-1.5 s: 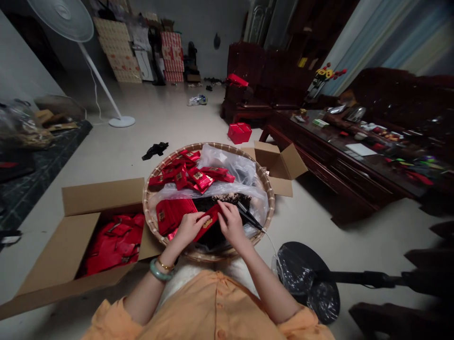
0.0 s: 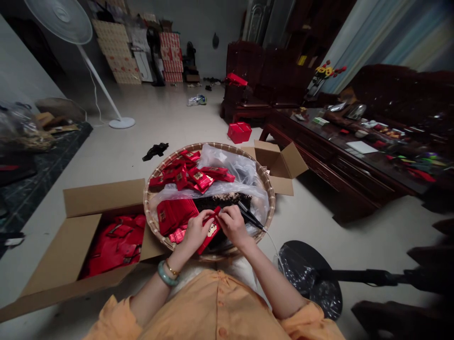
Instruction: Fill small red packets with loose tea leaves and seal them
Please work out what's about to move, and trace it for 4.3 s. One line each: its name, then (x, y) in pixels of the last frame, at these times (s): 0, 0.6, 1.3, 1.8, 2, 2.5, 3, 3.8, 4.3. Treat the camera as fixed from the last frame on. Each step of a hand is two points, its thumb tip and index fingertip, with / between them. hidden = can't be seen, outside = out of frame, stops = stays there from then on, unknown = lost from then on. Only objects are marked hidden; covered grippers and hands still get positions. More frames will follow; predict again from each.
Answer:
small red tea packet: (210, 231) (219, 225) (219, 226) (218, 231) (218, 230) (215, 225) (212, 217) (206, 215) (204, 214)
left hand: (213, 219)/(214, 214) (214, 220)/(216, 222) (216, 231)/(223, 217) (218, 239)/(222, 220) (217, 239)/(222, 220) (213, 232)/(218, 216) (211, 226)/(220, 221) (203, 221)/(209, 214) (202, 221)/(207, 213)
right hand: (219, 217)/(217, 218) (213, 229)/(217, 234) (222, 218)/(217, 222) (227, 216)/(214, 232) (226, 215)/(212, 228) (217, 215)/(207, 223) (222, 204)/(209, 222) (211, 210)/(210, 198) (212, 214)/(211, 205)

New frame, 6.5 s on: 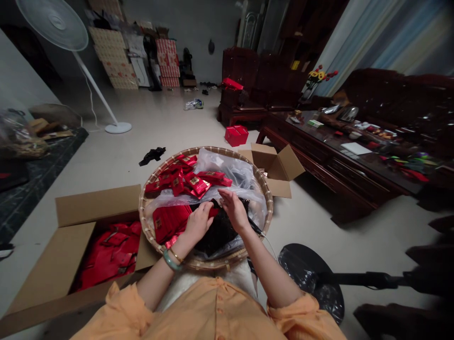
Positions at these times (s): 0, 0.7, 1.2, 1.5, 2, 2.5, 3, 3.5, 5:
small red tea packet: (211, 212) (210, 212) (201, 219) (200, 220) (206, 215) (208, 213) (209, 213) (206, 216) (207, 230)
left hand: (211, 216)/(213, 206) (210, 219)/(211, 210) (204, 222)/(201, 218) (203, 221)/(201, 216) (206, 220)/(206, 212) (208, 219)/(209, 209) (207, 219)/(208, 209) (207, 219)/(206, 210) (211, 213)/(211, 213)
right hand: (234, 192)/(221, 191) (220, 210)/(216, 209) (210, 229)/(209, 211) (216, 227)/(212, 220) (221, 208)/(220, 205) (214, 206)/(210, 201) (219, 204)/(212, 202) (210, 216)/(206, 213) (215, 213)/(213, 208)

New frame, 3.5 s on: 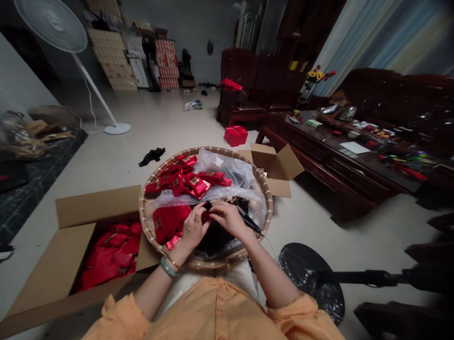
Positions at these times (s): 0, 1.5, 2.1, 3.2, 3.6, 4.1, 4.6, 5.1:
small red tea packet: (206, 215) (207, 229) (213, 229) (207, 228) (206, 227) (210, 235) (208, 232) (208, 226)
black handheld heat sealer: (250, 222) (250, 222) (250, 222) (243, 214) (242, 213) (223, 216) (221, 211) (222, 208)
left hand: (208, 218)/(207, 209) (211, 212)/(211, 213) (222, 235)/(217, 230) (217, 223)/(213, 220) (216, 225)/(212, 221) (222, 229)/(219, 224) (208, 215)/(217, 224) (208, 211)/(219, 221)
right hand: (211, 216)/(207, 212) (215, 212)/(214, 208) (212, 210)/(221, 217) (237, 214)/(239, 206) (240, 216)/(242, 207) (222, 222)/(220, 210) (223, 215)/(220, 208) (223, 211)/(221, 205)

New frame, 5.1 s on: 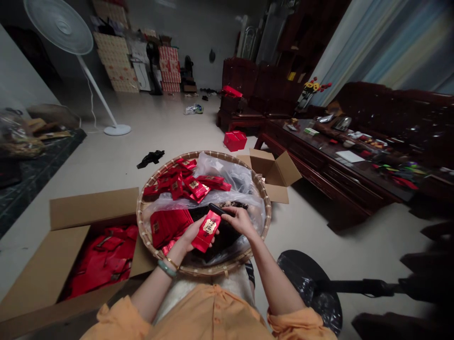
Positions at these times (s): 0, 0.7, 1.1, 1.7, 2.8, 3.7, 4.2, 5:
small red tea packet: (206, 231) (206, 233) (207, 232) (207, 232) (207, 229) (196, 189) stops
small red tea packet: hidden hidden hidden hidden hidden (171, 223) (172, 225) (209, 231)
black handheld heat sealer: (222, 212) (223, 213) (223, 213) (223, 213) (240, 216) (241, 223) (245, 225) (245, 225)
left hand: (207, 215)/(218, 226) (207, 216)/(218, 227) (208, 216)/(218, 225) (207, 215)/(218, 225) (206, 217)/(216, 227) (174, 238)/(160, 220) (166, 241)/(170, 225) (207, 233)/(207, 221)
right hand: (222, 216)/(220, 210) (222, 217)/(221, 210) (222, 217)/(220, 209) (223, 217)/(220, 210) (237, 216)/(237, 211) (230, 224)/(227, 221) (226, 226)/(224, 223) (221, 228)/(217, 219)

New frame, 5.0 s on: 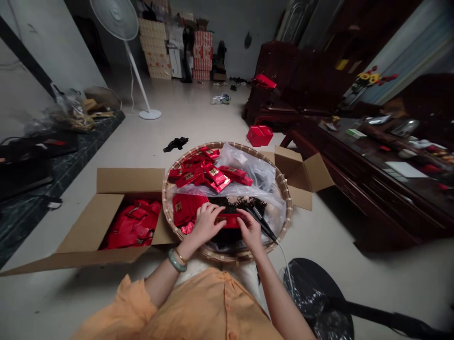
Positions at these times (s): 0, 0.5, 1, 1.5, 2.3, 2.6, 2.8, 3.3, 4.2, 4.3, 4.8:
small red tea packet: (227, 220) (226, 223) (225, 227) (228, 227) (231, 219) (232, 217) (233, 220) (231, 216) (219, 208) stops
left hand: (225, 221)/(226, 210) (225, 218)/(227, 218) (221, 220)/(226, 217) (228, 225)/(231, 224) (219, 209)/(224, 213) (229, 225)/(225, 201) (229, 225)/(236, 211) (229, 222)/(233, 208) (223, 212)/(221, 199) stops
right hand: (239, 219)/(236, 210) (237, 219)/(237, 206) (239, 221)/(234, 221) (235, 221)/(237, 224) (245, 218)/(232, 217) (241, 218)/(230, 218) (229, 219)/(225, 227) (237, 211)/(229, 221) (221, 217)/(227, 209) (222, 218)/(228, 211) (240, 202)/(238, 202)

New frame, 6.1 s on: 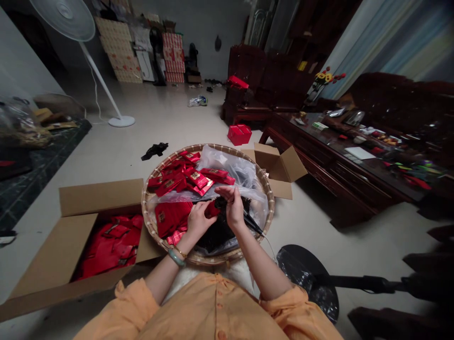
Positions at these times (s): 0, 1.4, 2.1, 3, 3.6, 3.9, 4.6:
left hand: (215, 215)/(213, 201) (209, 213)/(205, 200) (212, 214)/(210, 200) (217, 211)/(214, 198) (218, 214)/(211, 200) (217, 215)/(210, 205) (212, 204)/(211, 205)
right hand: (236, 187)/(220, 190) (213, 216)/(212, 210) (230, 201)/(228, 194) (227, 199)/(221, 191) (225, 208)/(222, 208) (219, 218)/(215, 210) (219, 206)/(215, 196)

